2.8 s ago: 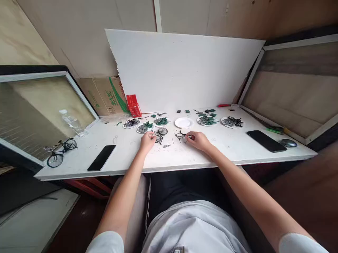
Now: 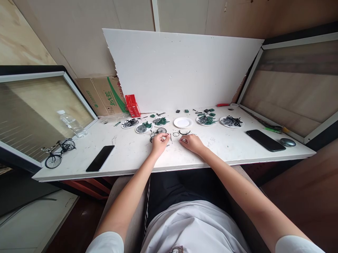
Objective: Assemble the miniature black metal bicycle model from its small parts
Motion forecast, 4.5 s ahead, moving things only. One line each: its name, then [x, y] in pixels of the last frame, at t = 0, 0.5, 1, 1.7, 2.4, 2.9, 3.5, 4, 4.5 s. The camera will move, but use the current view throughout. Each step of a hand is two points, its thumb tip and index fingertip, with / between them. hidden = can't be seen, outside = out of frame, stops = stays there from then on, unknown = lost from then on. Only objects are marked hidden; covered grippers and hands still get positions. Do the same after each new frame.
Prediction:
left hand: [170, 136]/[169, 137] [170, 136]/[170, 138] [171, 136]/[170, 138] [176, 138]/[175, 139] [179, 140]/[178, 140] stops

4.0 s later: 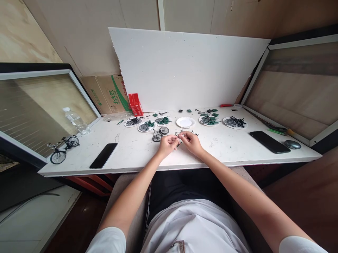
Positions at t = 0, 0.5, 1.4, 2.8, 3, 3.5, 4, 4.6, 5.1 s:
right hand: [180, 136]/[179, 138] [180, 136]/[179, 138] [180, 137]/[179, 138] [188, 138]/[186, 139] [185, 142]/[186, 143] stops

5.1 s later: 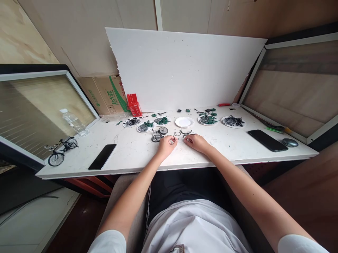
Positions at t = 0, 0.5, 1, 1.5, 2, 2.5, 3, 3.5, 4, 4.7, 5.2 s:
small black handlebar piece: [174, 138] [179, 139] [180, 140] [181, 139] [181, 140] [181, 140] [181, 140] [181, 140] [183, 140] [181, 139] [175, 141]
left hand: [177, 141]/[177, 142] [180, 139]/[178, 141] [181, 139]/[180, 142] [182, 140]/[180, 141] [183, 141]/[180, 142] [184, 142]/[181, 142] [183, 141]/[181, 142] [183, 142]/[181, 143] [184, 143]/[182, 144] [183, 140]/[182, 143] [179, 139]/[179, 142]
right hand: [184, 141]/[185, 142] [184, 136]/[184, 137] [186, 132]/[187, 136] [184, 135]/[183, 137] [183, 136]/[183, 138] [183, 136]/[183, 138] [184, 137]/[183, 138] [183, 137]/[182, 138] [184, 137]/[185, 139] [184, 135]/[182, 138] [190, 130]/[187, 131]

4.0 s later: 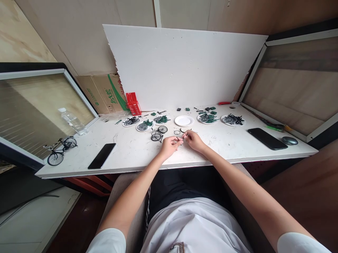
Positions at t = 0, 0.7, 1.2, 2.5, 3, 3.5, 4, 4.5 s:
small black handlebar piece: [182, 138] [180, 137] [174, 139] stops
left hand: [184, 141]/[182, 143] [183, 139]/[182, 142] [178, 138]/[178, 141] stops
right hand: [184, 136]/[184, 138] [183, 134]/[182, 137] [190, 128]/[186, 130] [183, 135]/[179, 133] [183, 134]/[180, 135] stops

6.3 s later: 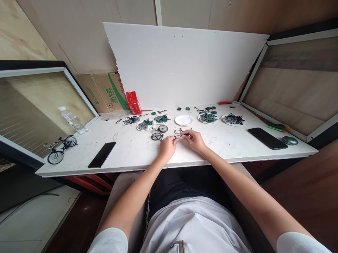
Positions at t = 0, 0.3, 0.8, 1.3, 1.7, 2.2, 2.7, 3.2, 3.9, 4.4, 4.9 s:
right hand: [182, 136]/[181, 135] [182, 135]/[181, 137] [183, 133]/[185, 142] [183, 138]/[183, 138] [182, 135]/[186, 142] [182, 136]/[183, 139] [184, 134]/[185, 136] stops

